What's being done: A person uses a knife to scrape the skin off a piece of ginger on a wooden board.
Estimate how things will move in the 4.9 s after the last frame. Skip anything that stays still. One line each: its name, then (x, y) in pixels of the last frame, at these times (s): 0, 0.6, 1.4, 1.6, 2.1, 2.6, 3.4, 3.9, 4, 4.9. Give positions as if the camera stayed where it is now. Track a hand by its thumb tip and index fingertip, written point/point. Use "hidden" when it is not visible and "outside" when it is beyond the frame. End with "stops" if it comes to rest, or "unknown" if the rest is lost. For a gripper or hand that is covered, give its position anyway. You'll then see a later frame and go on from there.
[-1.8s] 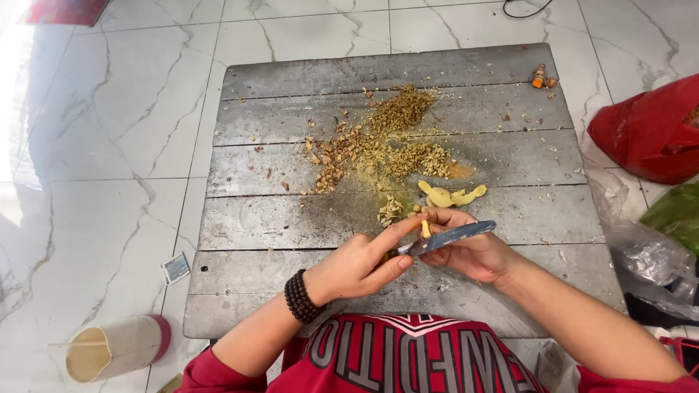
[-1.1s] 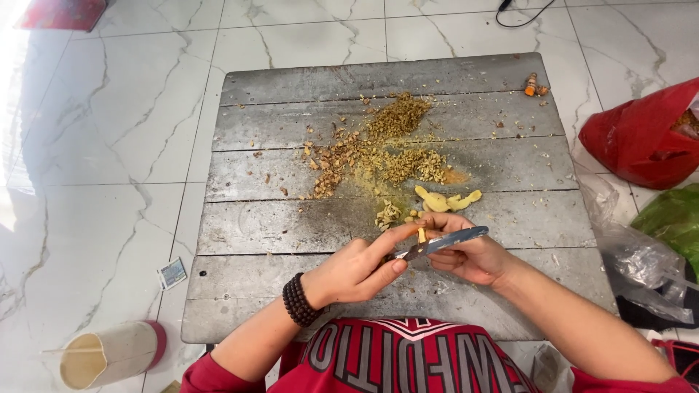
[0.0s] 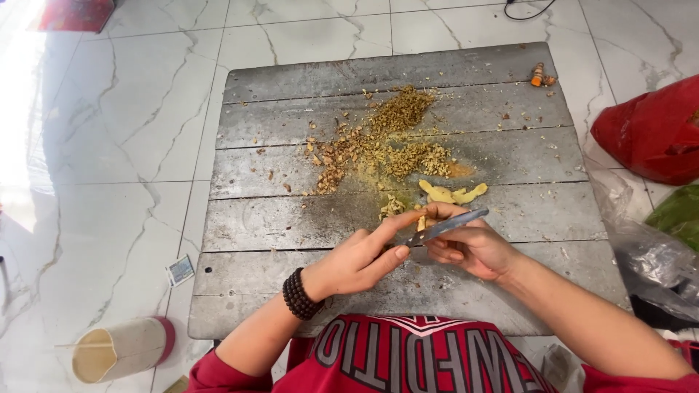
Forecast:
knife with yellow handle: (424, 236) (424, 226) (367, 233) (371, 214) (386, 210) (383, 204) (419, 226) (419, 226) (420, 232) (398, 193)
small pale yellow ginger slice: (422, 224) (420, 222) (437, 196) (427, 206) (421, 212) (421, 213) (425, 210) (420, 216) (419, 219) (421, 211)
left hand: (401, 247)/(421, 215) (407, 245)/(420, 217) (384, 230)/(391, 206) (380, 229)/(398, 219) (382, 229)/(397, 189) (386, 224)/(386, 227) (410, 242)/(421, 198) (404, 242)/(422, 205) (404, 245)/(421, 203) (383, 211)/(388, 171)
right hand: (432, 229)/(420, 218) (430, 232)/(419, 226) (443, 208)/(441, 198) (429, 214)/(423, 206) (426, 216)/(423, 215) (424, 224)/(417, 210) (437, 222)/(428, 201) (435, 229)/(424, 208) (433, 229)/(423, 208) (430, 217)/(418, 198)

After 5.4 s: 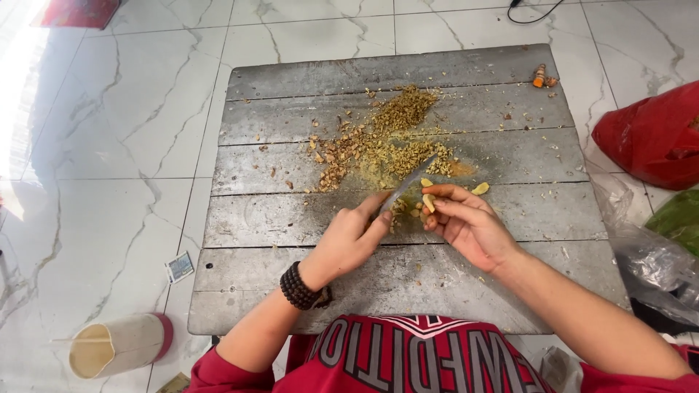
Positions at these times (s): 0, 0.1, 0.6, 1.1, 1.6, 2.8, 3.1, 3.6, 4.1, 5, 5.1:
knife with yellow handle: (391, 201) (393, 201) (395, 198) (399, 199) (420, 228) (429, 244) (430, 250) (421, 219) (394, 203) (421, 227) (419, 223)
small pale yellow ginger slice: (428, 203) (428, 203) (428, 206) (423, 207) (418, 217) (424, 229) (425, 236) (423, 229) (427, 207) (418, 219) (418, 218)
left hand: (391, 216)/(395, 199) (384, 213)/(397, 194) (387, 208)/(402, 192) (385, 214)/(393, 180) (403, 242)/(423, 203) (410, 258)/(430, 214) (407, 261)/(432, 220) (396, 237)/(420, 208) (387, 214)/(399, 182) (407, 242)/(427, 203) (409, 240)/(429, 205)
right hand: (440, 204)/(426, 190) (442, 204)/(427, 189) (438, 206)/(424, 193) (433, 207)/(421, 193) (432, 224)/(424, 208) (431, 231)/(433, 218) (432, 244)/(433, 225) (424, 227)/(423, 214) (436, 211)/(427, 194) (429, 228)/(425, 212) (424, 230)/(422, 215)

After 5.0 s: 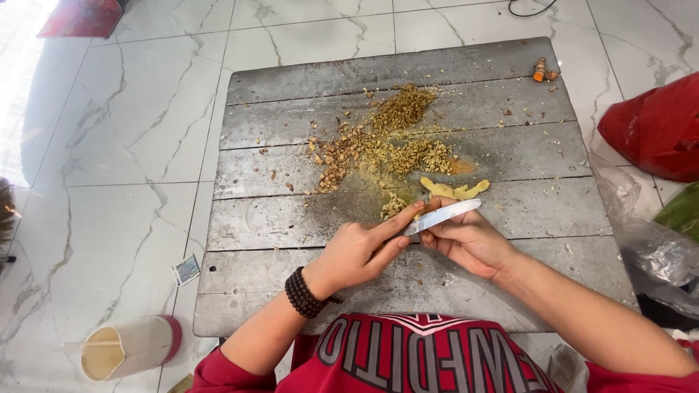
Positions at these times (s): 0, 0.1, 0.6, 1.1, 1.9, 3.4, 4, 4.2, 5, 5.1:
knife with yellow handle: (418, 225) (416, 221) (389, 205) (394, 209) (422, 230) (389, 199) (417, 222) (425, 227) (393, 199) (387, 203)
left hand: (405, 240)/(424, 200) (407, 238)/(426, 203) (389, 217)/(399, 194) (392, 224)/(398, 193) (402, 244)/(420, 208) (394, 213)/(380, 222) (404, 237)/(416, 195) (408, 243)/(423, 200) (390, 213)/(402, 192) (388, 210)/(390, 185)
right hand: (428, 226)/(425, 210) (424, 228)/(422, 213) (432, 209)/(425, 199) (430, 211)/(420, 201) (429, 225)/(417, 197) (436, 207)/(432, 197) (437, 214)/(427, 198) (435, 220)/(429, 209) (431, 222)/(424, 209) (432, 220)/(422, 205)

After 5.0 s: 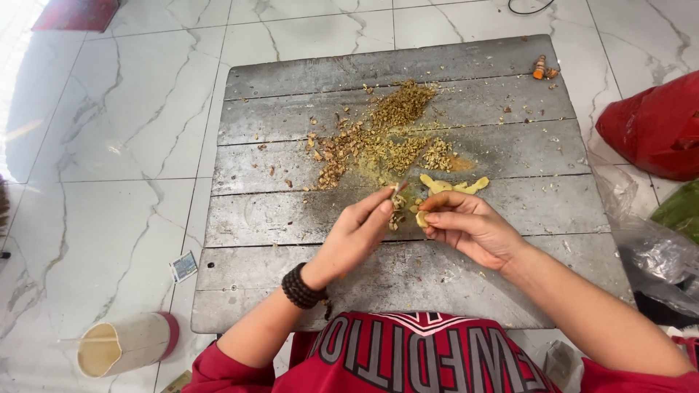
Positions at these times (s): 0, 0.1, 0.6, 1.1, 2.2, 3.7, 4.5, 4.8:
knife with yellow handle: (392, 196) (386, 200) (398, 197) (396, 208) (391, 201) (420, 222) (412, 214) (419, 231)
small pale yellow ginger slice: (422, 218) (421, 215) (431, 202) (428, 210) (412, 231) (419, 209) (419, 213) (420, 215)
left hand: (389, 210)/(401, 189) (387, 207)/(389, 182) (396, 216)/(395, 194) (399, 224)/(388, 215) (388, 218)/(393, 187) (406, 233)/(420, 196) (394, 229)/(408, 190) (405, 246)/(418, 203)
right hand: (431, 219)/(423, 206) (431, 217)/(422, 202) (439, 204)/(432, 190) (438, 212)/(432, 196) (418, 235)/(413, 230) (432, 219)/(422, 202) (430, 213)/(426, 198) (428, 216)/(427, 204)

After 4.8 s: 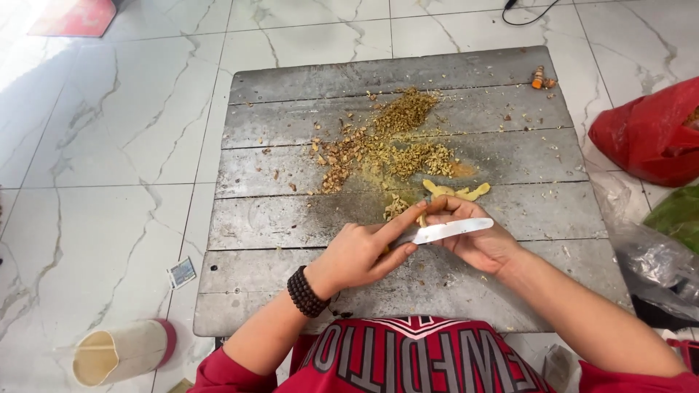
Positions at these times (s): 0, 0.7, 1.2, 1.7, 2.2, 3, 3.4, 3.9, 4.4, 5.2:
knife with yellow handle: (425, 235) (424, 235) (430, 223) (421, 222) (429, 231) (428, 228) (427, 225) (425, 224) (397, 210) (405, 207)
left hand: (411, 249)/(424, 207) (410, 247)/(428, 209) (412, 240)/(427, 211) (403, 231)/(421, 199) (414, 245)/(431, 205) (416, 244)/(430, 210) (412, 237)/(429, 204) (407, 238)/(422, 214) (394, 224)/(395, 185) (394, 229)/(401, 195)

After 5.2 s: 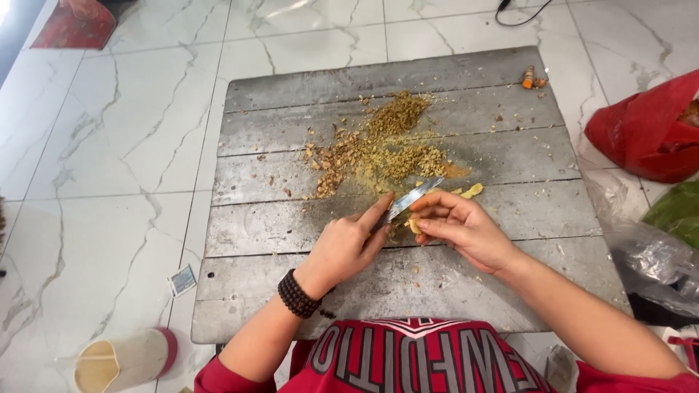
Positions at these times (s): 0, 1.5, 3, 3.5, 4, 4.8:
knife with yellow handle: (396, 209) (374, 222) hidden hidden hidden (353, 207)
small pale yellow ginger slice: (415, 225) (416, 219) (485, 177) (480, 178) (478, 179) (422, 201)
left hand: (386, 231)/(392, 197) (397, 237)/(398, 204) (359, 222)/(360, 222) (336, 235)/(327, 247) (338, 232)/(329, 243) (352, 215)/(365, 200)
right hand: (419, 224)/(411, 205) (424, 218)/(417, 210) (492, 175)/(492, 169) (487, 177)/(486, 170) (485, 176)/(483, 170) (432, 206)/(425, 192)

